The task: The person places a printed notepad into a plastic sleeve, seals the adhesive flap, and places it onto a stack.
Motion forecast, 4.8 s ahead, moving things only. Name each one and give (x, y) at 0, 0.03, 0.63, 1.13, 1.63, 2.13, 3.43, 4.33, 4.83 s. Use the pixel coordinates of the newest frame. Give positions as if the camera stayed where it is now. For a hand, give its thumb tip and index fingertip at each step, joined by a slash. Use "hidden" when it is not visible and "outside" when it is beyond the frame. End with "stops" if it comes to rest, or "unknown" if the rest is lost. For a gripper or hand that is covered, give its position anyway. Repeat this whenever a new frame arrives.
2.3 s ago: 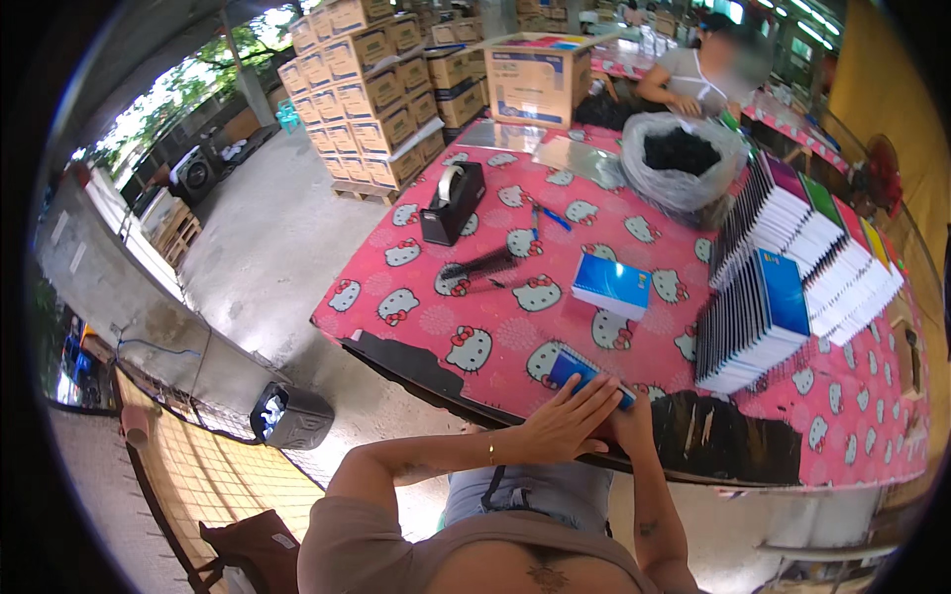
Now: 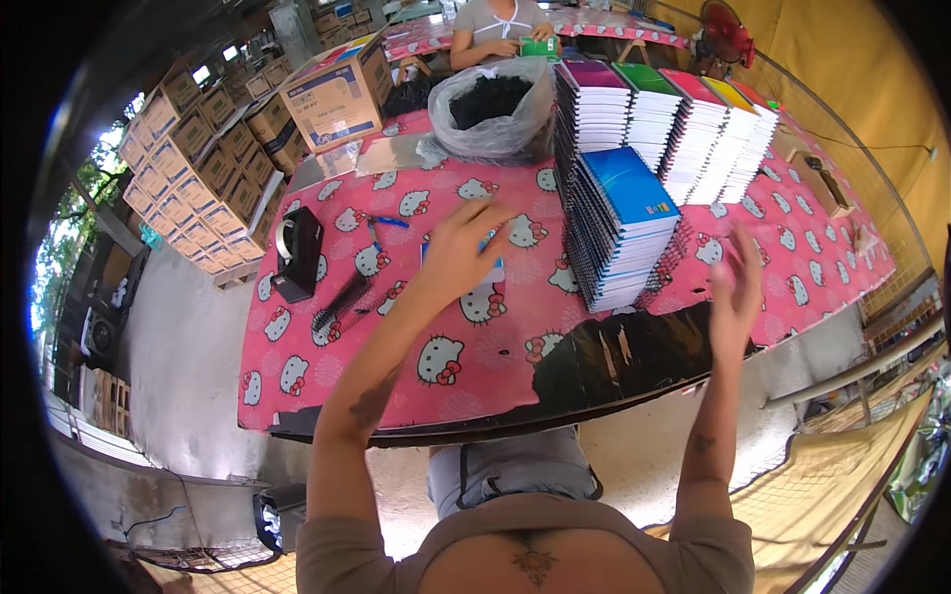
blue notebook: (461, 252) (461, 252) (510, 347) (501, 347) (499, 348) (497, 357) (484, 365) stops
black spiral binding coil: hidden hidden hidden (396, 317) (426, 343) (437, 349) (446, 346) (464, 357) (474, 363)
left hand: (502, 237)/(506, 218) (480, 250)/(482, 230) (468, 335)/(467, 316) (402, 327)/(401, 319) (434, 347)/(432, 335) (452, 354)/(448, 338) (479, 383)/(437, 331) (490, 367)/(434, 309) (513, 403)/(488, 358)
right hand: (713, 264)/(733, 228) (730, 276)/(749, 242) (518, 352)/(519, 338) (506, 357)/(500, 339) (506, 358)/(497, 340) (507, 365)/(497, 348) (486, 364)/(483, 345) (483, 384)/(472, 367) (497, 377)/(488, 358)

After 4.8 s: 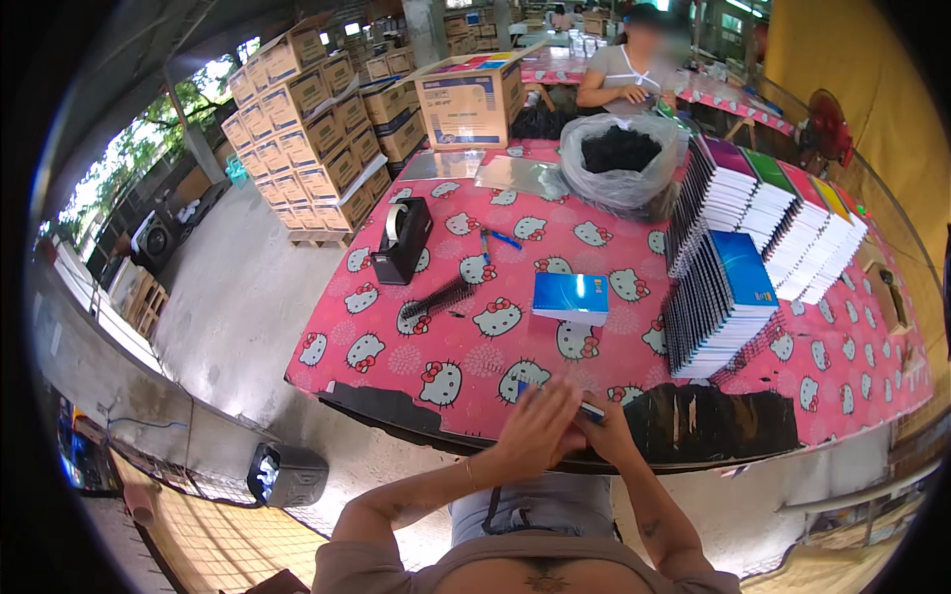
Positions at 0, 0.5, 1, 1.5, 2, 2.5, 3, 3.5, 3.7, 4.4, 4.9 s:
blue notebook: (562, 405) (554, 401) (561, 395) (567, 395) (565, 404) (696, 277) (743, 245) (736, 259) stops
blue notebook: (571, 293) (571, 293) (571, 293) (571, 293) (571, 293) (571, 293) (571, 293) (571, 293) (582, 292) (587, 386) (584, 385)
black spiral binding coil: (560, 395) (555, 393) (563, 387) (572, 386) (570, 396) (642, 330) (711, 255) (711, 256) (719, 260) stops
left hand: (582, 441)/(575, 394) (584, 443)/(575, 381) (583, 431)/(584, 386) (587, 401)/(586, 388) (582, 412)/(585, 399) (704, 291)/(706, 266) (725, 220)/(729, 200) (575, 303)/(578, 290) (568, 310)/(569, 297) (470, 299)/(458, 283) (466, 311)/(459, 307)
right hand: (572, 414)/(569, 394) (569, 416)/(565, 397) (571, 406)/(570, 384) (608, 404)/(605, 390) (605, 405)/(612, 398) (742, 370)/(758, 310) (763, 246)/(768, 222) (749, 252)/(766, 222) (659, 328)/(675, 286) (592, 392)/(591, 375) (587, 391)/(586, 372)

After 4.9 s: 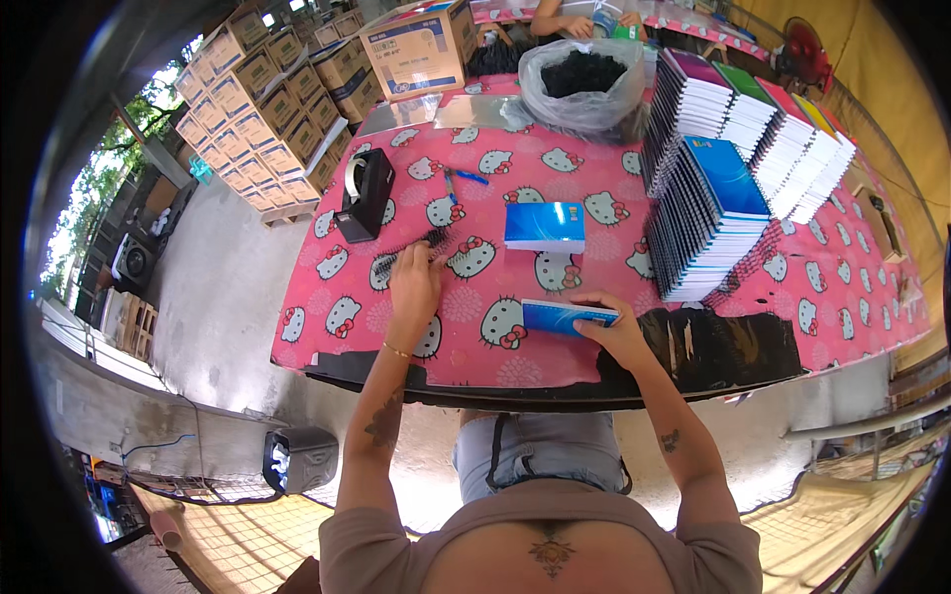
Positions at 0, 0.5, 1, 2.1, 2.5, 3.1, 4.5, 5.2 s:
blue notebook: (569, 318) (565, 318) (570, 333) (570, 341) (568, 344) (561, 349) (566, 355) (556, 343)
black spiral binding coil: (432, 254) (499, 311) (484, 318) (505, 328) (503, 332) (509, 315) (555, 324) hidden
left hand: (439, 255)/(432, 252) (506, 319)/(503, 304) (493, 325)/(484, 305) (513, 337)/(514, 325) (515, 333)/(514, 317) (531, 337)/(523, 303) (566, 341)/(537, 278) (576, 389)/(565, 328)
right hand: (576, 324)/(573, 303) (577, 328)/(570, 311) (580, 344)/(573, 323) (577, 350)/(571, 332) (576, 354)/(571, 337) (573, 356)/(568, 338) (574, 350)/(572, 333) (575, 343)/(573, 318)

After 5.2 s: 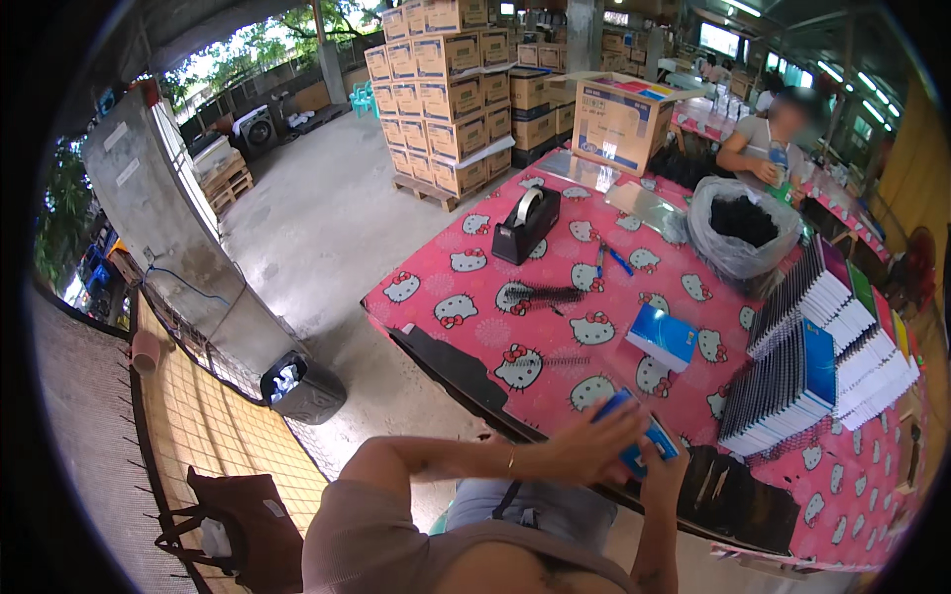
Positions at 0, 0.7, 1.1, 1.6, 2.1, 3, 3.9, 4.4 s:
blue notebook: (636, 432) (638, 445) (630, 426) (634, 431) (629, 434) (696, 413) (823, 360) (823, 360)
black spiral binding coil: hidden hidden (637, 416) (635, 421) (634, 427) hidden (809, 352) (809, 352)
left hand: (622, 478)/(645, 425) (657, 445)/(672, 382) (633, 492)/(656, 436) (644, 451)/(659, 429) (648, 451)/(659, 440) (678, 406)/(700, 399) (684, 347)/(696, 339) (666, 338)/(672, 333)
right hand: (643, 440)/(650, 421) (629, 444)/(631, 436) (637, 443)/(641, 430) (624, 448)/(630, 432) (662, 455)/(659, 445) (737, 453)/(755, 438) (843, 482)/(855, 469) (698, 441)/(707, 425)

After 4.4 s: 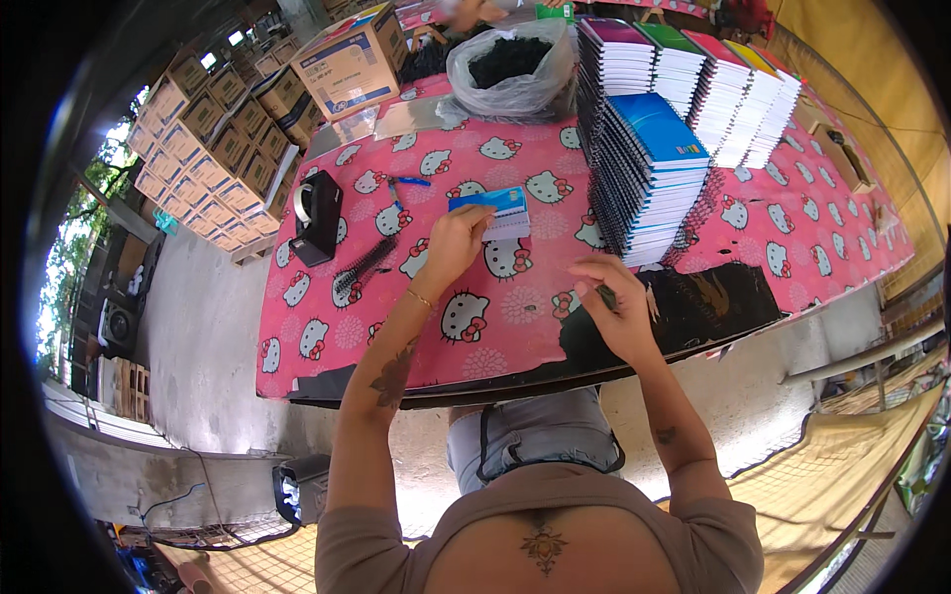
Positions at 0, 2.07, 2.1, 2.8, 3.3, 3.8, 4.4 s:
blue notebook: (487, 205) (534, 314) (537, 313) (536, 312) (535, 319) (531, 322) (529, 327)
black spiral binding coil: (404, 320) (404, 320) (404, 320) (464, 315) (473, 311) (484, 299) (498, 305)
left hand: (488, 220)/(491, 211) (500, 337)/(480, 293) (503, 339)/(486, 296) (476, 315)/(476, 305) (484, 324)/(484, 302) (511, 323)/(479, 274) (521, 341)/(486, 281)
right hand: (582, 292)/(576, 272) (552, 321)/(548, 308) (552, 319)/(548, 307) (547, 319)/(539, 303) (550, 326)/(541, 310) (536, 326)/(531, 310) (533, 331)/(526, 315)

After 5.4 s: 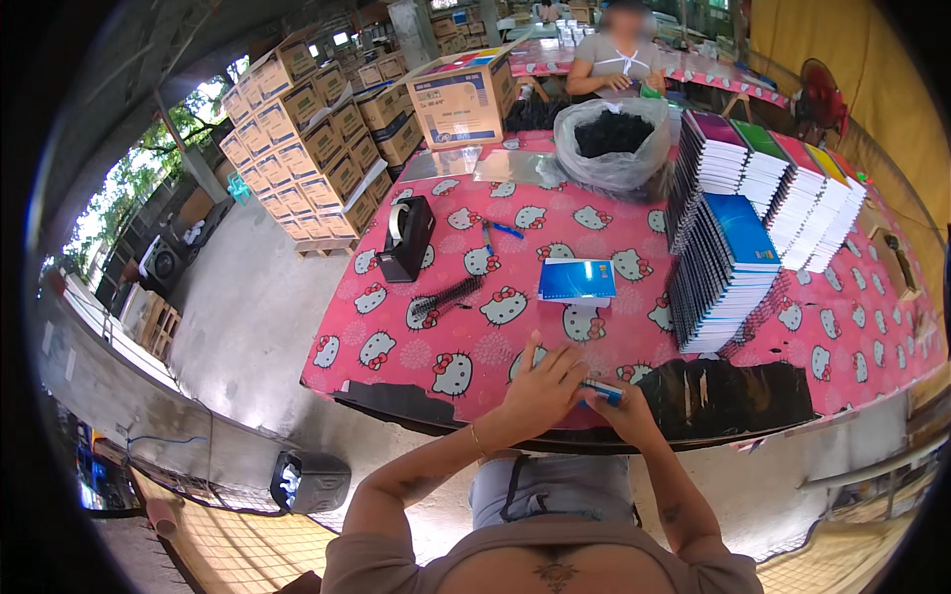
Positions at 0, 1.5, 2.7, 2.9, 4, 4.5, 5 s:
blue notebook: (578, 380) (580, 391) (584, 391) (584, 392) (582, 386) (709, 271) (743, 225)
black spiral binding coil: (578, 373) (585, 380) (588, 381) (589, 381) hidden hidden (722, 224)
left hand: (587, 392)/(585, 368) (601, 397)/(605, 378) (603, 395)/(608, 379) (602, 396)/(610, 380) (600, 387)/(609, 371) (605, 338)/(615, 313) (583, 305)/(588, 288)
right hand: (590, 402)/(587, 385) (615, 393)/(614, 378) (625, 387)/(622, 379) (626, 388)/(623, 383) (621, 383)/(623, 373) (722, 290)/(746, 239) (759, 216)/(775, 197)

